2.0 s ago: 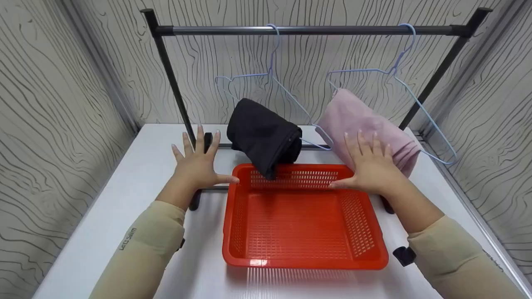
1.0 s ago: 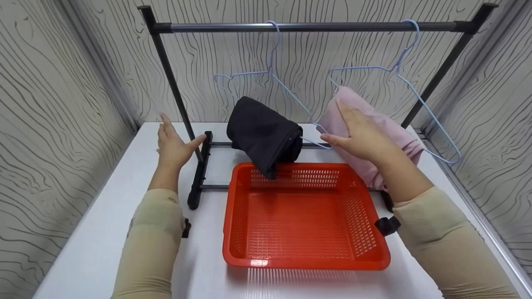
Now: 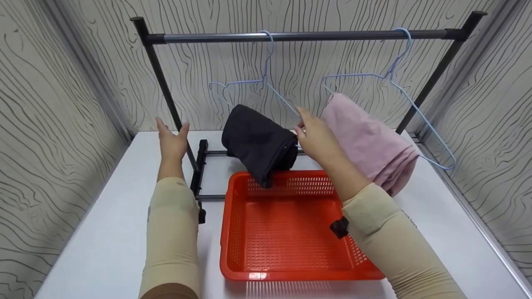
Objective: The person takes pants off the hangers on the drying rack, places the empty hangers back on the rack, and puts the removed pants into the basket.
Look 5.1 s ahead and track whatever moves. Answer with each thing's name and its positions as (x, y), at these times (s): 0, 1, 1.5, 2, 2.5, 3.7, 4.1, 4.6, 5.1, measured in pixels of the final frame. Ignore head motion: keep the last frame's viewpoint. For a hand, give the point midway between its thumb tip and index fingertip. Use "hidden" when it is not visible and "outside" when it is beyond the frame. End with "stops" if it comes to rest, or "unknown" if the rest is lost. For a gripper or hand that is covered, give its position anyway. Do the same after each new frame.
black pants: (259, 144) (261, 144) (259, 144) (259, 140) (262, 139) (271, 164) (270, 169) (272, 170) (271, 177)
light blue wire hanger: (264, 98) (266, 98) (263, 98) (265, 91) (269, 88) (279, 102) (277, 105) (278, 108) (275, 110)
left hand: (177, 127) (190, 131) (191, 131) (191, 132) (190, 131) (195, 128) (228, 138) (247, 149) (254, 155)
right hand: (302, 124) (305, 129) (305, 128) (308, 123) (316, 120) (340, 130) (341, 134) (340, 135) (337, 137)

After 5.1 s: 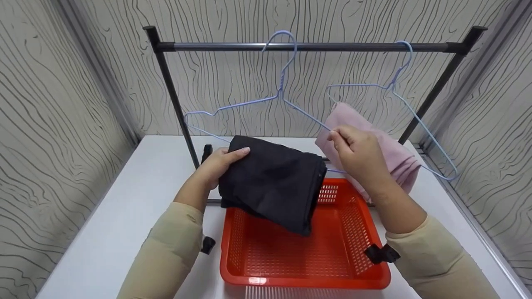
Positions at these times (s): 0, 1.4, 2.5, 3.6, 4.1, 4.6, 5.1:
black pants: (273, 183) (280, 185) (297, 177) (298, 192) (299, 199) (303, 214) (306, 231)
light blue wire hanger: (277, 116) (274, 132) (306, 116) (316, 101) (320, 105) (321, 110) (322, 113)
left hand: (256, 161) (273, 162) (284, 166) (294, 183) (305, 186) (312, 202) (312, 216)
right hand: (337, 144) (331, 160) (352, 151) (355, 146) (368, 142) stops

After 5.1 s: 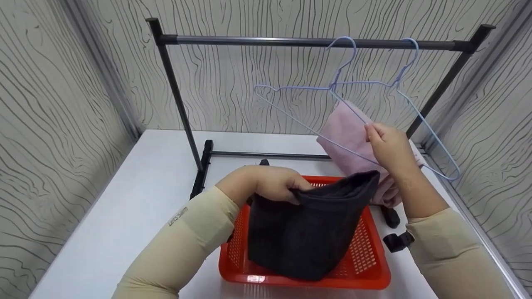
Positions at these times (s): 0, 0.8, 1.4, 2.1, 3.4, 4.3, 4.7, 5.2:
left hand: (311, 213) (314, 198) (319, 214) (322, 210) (308, 207) (302, 213) (302, 221) (304, 222)

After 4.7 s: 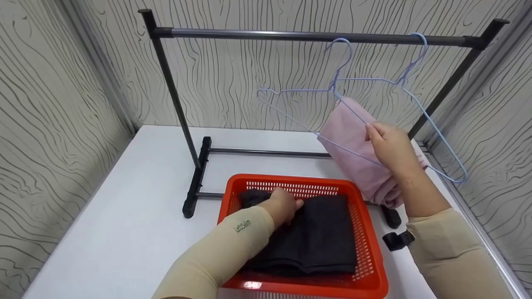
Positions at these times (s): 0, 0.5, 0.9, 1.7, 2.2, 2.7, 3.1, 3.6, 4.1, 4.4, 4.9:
light blue wire hanger: (326, 110) (323, 104) (315, 91) (289, 97) (285, 99) stops
left hand: (302, 221) (304, 222) (307, 239) unknown
right hand: (373, 139) (371, 135) (359, 127) (330, 128) (322, 133) (322, 134) (318, 132) (316, 135) (318, 131) (331, 122) (385, 100)

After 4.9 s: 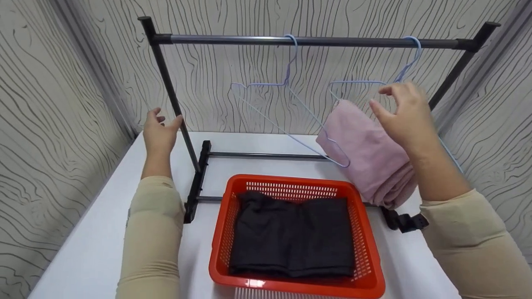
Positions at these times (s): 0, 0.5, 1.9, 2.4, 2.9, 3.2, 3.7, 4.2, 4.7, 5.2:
pink pants: (370, 154) (370, 154) (374, 144) (375, 147) (373, 157) (367, 161) (357, 171) (352, 173) (350, 174) (343, 180)
light blue wire hanger: (391, 103) (391, 103) (403, 94) (402, 97) (394, 104) (384, 108) (369, 116) (362, 120) (358, 122) (351, 125)
left hand: (177, 119) (190, 124) (192, 130) (191, 130) (187, 126) (187, 128) (191, 138) (234, 152) (280, 186) (293, 191)
right hand: (381, 103) (421, 103) (437, 114) (439, 116) (436, 121) (427, 123) (414, 129) (405, 134) (402, 137) (399, 139)

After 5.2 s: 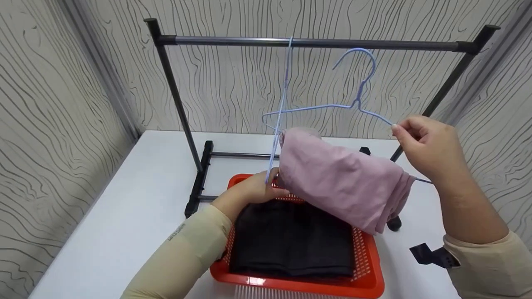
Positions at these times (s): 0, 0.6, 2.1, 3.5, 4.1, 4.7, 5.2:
pink pants: (344, 179) (354, 184) (339, 190) (339, 192) (347, 188) (346, 176) (336, 169)
light blue wire hanger: (352, 125) (360, 128) (355, 124) (354, 128) (349, 137) (361, 135) (365, 132)
left hand: (295, 191) (302, 190) (304, 178) (314, 167) (328, 165) (326, 166) (319, 153)
right hand: (401, 140) (411, 139) (402, 136) (396, 147) (390, 155) (397, 152) (398, 151)

